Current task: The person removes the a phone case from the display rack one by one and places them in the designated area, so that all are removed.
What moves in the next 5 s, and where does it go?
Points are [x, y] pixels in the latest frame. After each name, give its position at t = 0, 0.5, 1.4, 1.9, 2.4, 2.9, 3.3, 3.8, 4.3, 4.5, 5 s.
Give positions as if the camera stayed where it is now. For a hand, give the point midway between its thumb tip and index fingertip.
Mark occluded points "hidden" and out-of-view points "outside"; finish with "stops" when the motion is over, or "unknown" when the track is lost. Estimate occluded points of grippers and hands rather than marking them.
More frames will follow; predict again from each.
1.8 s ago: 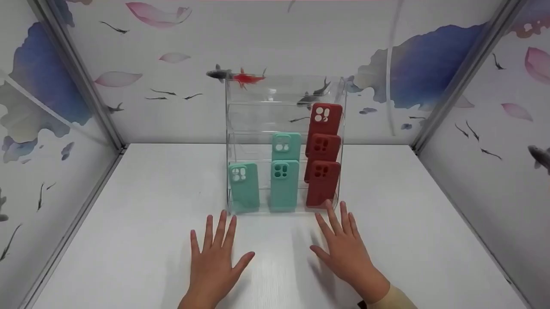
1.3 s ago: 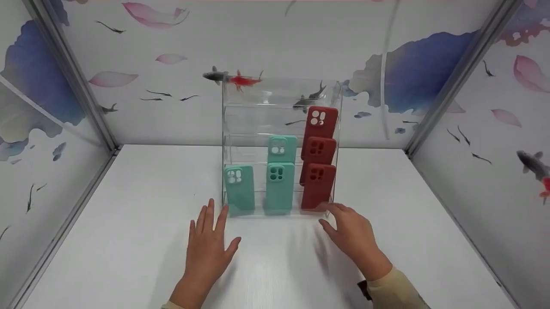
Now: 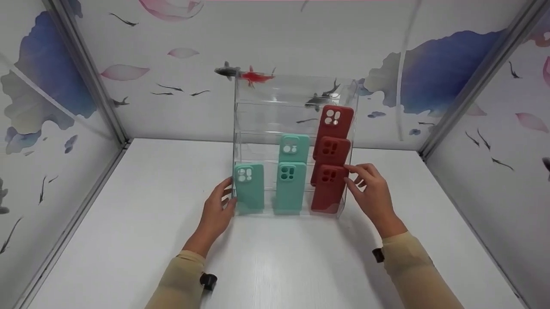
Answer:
red phone case: [329, 189] [330, 190] [330, 190] [317, 192] [281, 226] [254, 253] [247, 259] stops
right hand: [348, 174] [350, 176] [347, 180] [336, 183] [299, 207] [274, 223] [266, 227] [264, 229] stops

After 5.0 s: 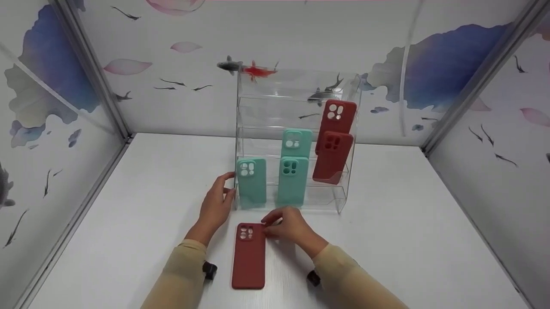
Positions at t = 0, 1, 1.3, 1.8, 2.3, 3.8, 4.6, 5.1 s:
mint green phone case: [293, 182] [293, 182] [293, 182] [292, 182] [292, 181] [292, 181] [285, 213] [284, 235]
right hand: [268, 227] [280, 211] [294, 192] [308, 166] [309, 165] [312, 167] [305, 189] [302, 206]

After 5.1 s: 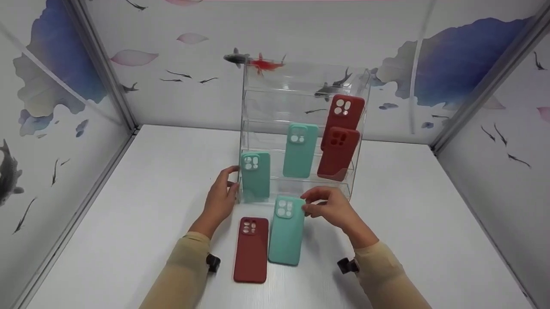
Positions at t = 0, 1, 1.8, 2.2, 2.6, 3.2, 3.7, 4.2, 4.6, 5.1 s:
mint green phone case: [287, 230] [283, 248] stops
right hand: [306, 202] [298, 220] [297, 222] [297, 222] [297, 222] [293, 207] [287, 186] [279, 163] [275, 157] [272, 157]

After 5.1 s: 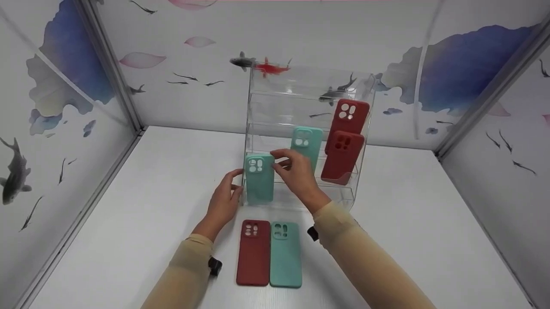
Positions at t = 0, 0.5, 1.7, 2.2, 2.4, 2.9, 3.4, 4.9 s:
mint green phone case: [260, 179] [261, 179] [274, 175] [290, 186] [296, 192] [311, 210] [320, 233] [317, 256]
right hand: [276, 160] [277, 161] [293, 160] [308, 169] [316, 174] [331, 186] [338, 206] [328, 228]

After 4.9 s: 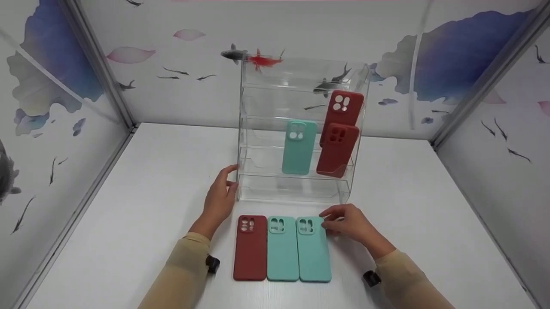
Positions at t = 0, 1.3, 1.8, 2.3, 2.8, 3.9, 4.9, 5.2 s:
red phone case: [337, 150] [337, 150] [337, 150] [337, 150] [337, 150] [338, 152] [344, 142] [342, 161]
right hand: [324, 221] [327, 217] [343, 188] [357, 156] [361, 133] [361, 139] [376, 134] [369, 143]

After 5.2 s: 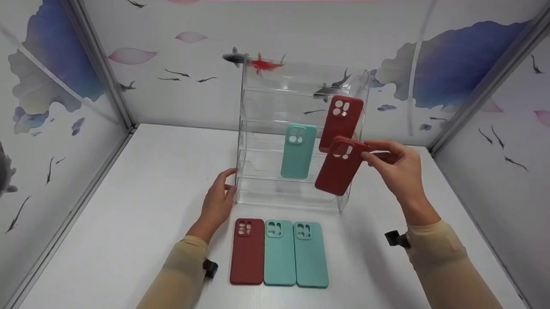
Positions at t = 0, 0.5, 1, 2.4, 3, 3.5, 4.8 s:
red phone case: [341, 166] [340, 206] [347, 226] [340, 254] stops
right hand: [368, 149] [359, 181] [362, 198] [349, 225] [348, 228] [346, 220] [333, 147]

